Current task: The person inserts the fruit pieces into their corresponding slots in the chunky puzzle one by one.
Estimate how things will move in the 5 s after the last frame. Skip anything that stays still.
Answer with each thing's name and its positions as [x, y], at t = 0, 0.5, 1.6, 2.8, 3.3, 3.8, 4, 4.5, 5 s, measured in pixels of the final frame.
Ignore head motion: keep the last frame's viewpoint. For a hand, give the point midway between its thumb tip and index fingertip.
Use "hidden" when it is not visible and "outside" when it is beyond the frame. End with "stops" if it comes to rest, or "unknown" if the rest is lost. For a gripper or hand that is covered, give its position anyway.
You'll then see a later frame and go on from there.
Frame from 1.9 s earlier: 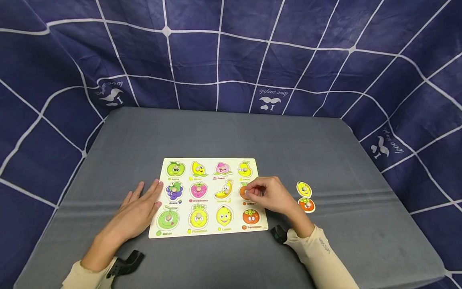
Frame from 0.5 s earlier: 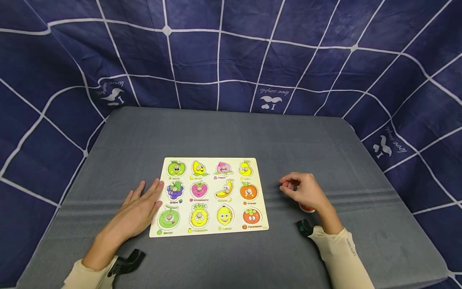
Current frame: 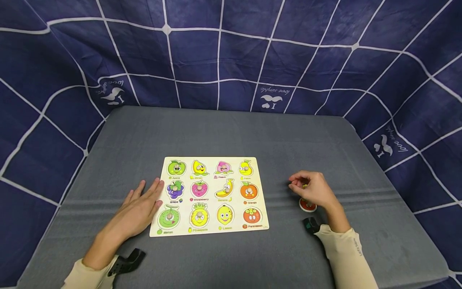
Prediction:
yellow lemon puzzle piece: [305, 189] [305, 189] [304, 186] [304, 186] [304, 185] [302, 185] [300, 184] [293, 185] [285, 187]
right hand: [289, 185] [297, 185] [308, 189] [307, 190] [307, 190] [305, 188] [303, 188] [295, 188] [286, 189]

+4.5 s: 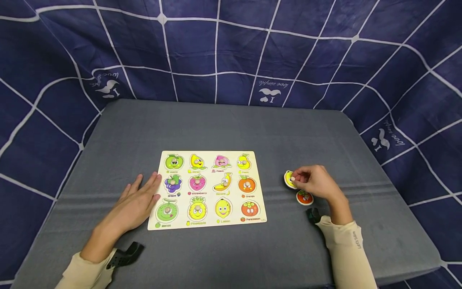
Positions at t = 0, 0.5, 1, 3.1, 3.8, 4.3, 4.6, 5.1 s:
yellow lemon puzzle piece: [291, 179] [283, 181] [276, 183] [248, 198] [238, 203] [233, 205] [229, 207] [224, 208]
right hand: [293, 182] [284, 184] [278, 186] [248, 201] [238, 207] [232, 208] [228, 209] [223, 211]

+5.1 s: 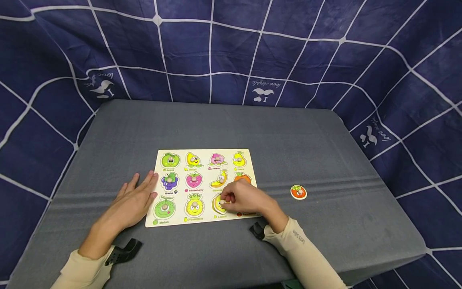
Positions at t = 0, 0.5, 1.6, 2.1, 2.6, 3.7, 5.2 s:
right hand: [220, 207] [217, 208] [219, 207] [225, 205] [232, 203] [249, 194] [281, 189]

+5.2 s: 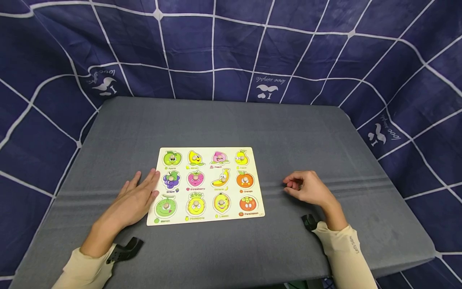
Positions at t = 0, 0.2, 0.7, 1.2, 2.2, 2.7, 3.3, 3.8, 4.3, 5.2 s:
orange persimmon puzzle piece: [302, 193] [302, 193] [302, 193] [303, 192] [303, 192] [303, 191] [301, 191] [296, 192] [289, 193] [269, 196]
right hand: [284, 189] [288, 190] [297, 189] [304, 191] [306, 195] [306, 195] [304, 195] [300, 196] [292, 196] [271, 199]

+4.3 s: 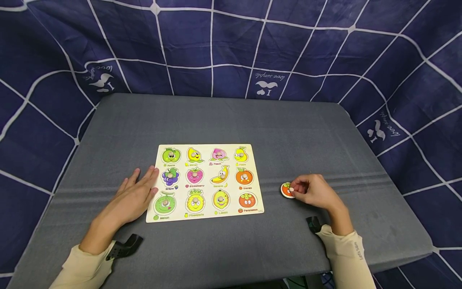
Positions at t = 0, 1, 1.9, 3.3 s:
orange persimmon puzzle piece: [289, 190] [269, 193] [257, 196] [247, 200]
right hand: [291, 193] [271, 196] [259, 200] [249, 203]

